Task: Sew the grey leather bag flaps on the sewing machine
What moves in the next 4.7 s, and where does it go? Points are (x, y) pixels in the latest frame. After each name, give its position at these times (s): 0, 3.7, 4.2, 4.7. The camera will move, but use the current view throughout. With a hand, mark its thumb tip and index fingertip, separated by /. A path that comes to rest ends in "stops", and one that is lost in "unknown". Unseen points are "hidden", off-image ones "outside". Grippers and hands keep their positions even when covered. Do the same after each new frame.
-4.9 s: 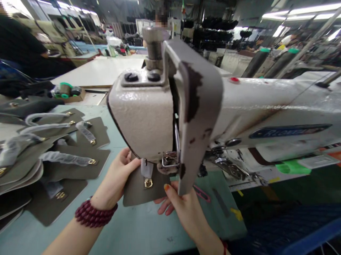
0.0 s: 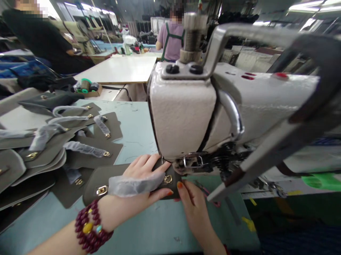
grey leather bag flap with wrapped handle: (133, 188) (141, 199) (145, 202) (166, 212)
left hand: (170, 190)/(170, 166) (156, 175)/(156, 171) unknown
right hand: (179, 183)/(176, 195) (172, 172)/(162, 185) (168, 169)/(163, 187) (173, 172)/(172, 186)

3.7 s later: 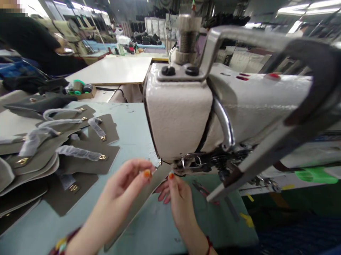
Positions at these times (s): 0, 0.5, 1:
grey leather bag flap with wrapped handle: (140, 202) (144, 205) (165, 214)
right hand: (170, 173)/(161, 187) (166, 170)/(161, 189) (172, 173)/(171, 187)

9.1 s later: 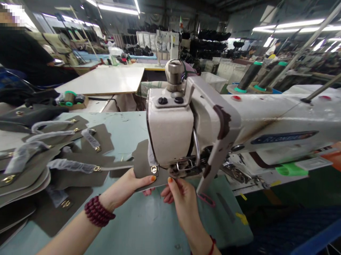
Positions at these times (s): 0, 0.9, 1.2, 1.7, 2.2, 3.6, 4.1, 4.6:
grey leather bag flap with wrapped handle: (120, 168) (120, 168) (120, 168) (120, 168) (120, 168) (117, 184) (140, 115) hidden
grey leather bag flap with wrapped handle: (148, 164) (143, 167) (141, 166) (132, 194) (150, 205) (148, 201) (148, 201) (149, 198)
pink thread snips: (207, 199) (207, 199) (207, 199) (207, 199) hidden (154, 175) (209, 201) (209, 192)
left hand: (157, 177)/(157, 182) (153, 174)/(150, 183) (152, 174)/(147, 185) (163, 195)/(165, 212) (180, 202)/(190, 214) (76, 207)/(83, 191) (125, 126)/(126, 113) (158, 206)/(153, 187)
right hand: (170, 177)/(164, 192) (166, 173)/(155, 189) (165, 174)/(155, 188) (170, 176)/(171, 197) (177, 176)/(184, 196) (162, 178)/(166, 182) (210, 204)/(206, 205) (181, 189)/(176, 194)

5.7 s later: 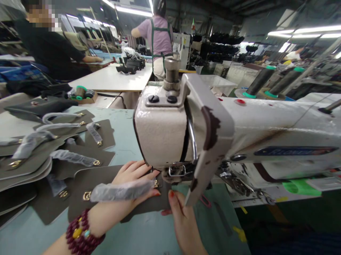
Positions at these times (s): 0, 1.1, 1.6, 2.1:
grey leather bag flap with wrapped handle: (120, 193) (123, 190) (127, 187) (133, 181)
right hand: (172, 191)/(162, 197) (167, 195)/(160, 211) (169, 185)/(162, 207) (167, 176)/(163, 198)

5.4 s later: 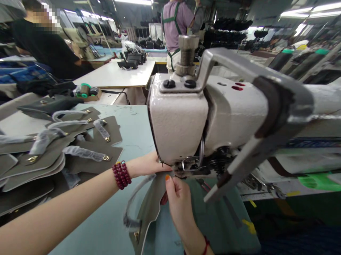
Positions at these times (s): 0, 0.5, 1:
grey leather bag flap with wrapped handle: (149, 209) (175, 213) (170, 222)
right hand: (168, 176)/(166, 196) (179, 183)/(191, 199) (181, 208)/(177, 223)

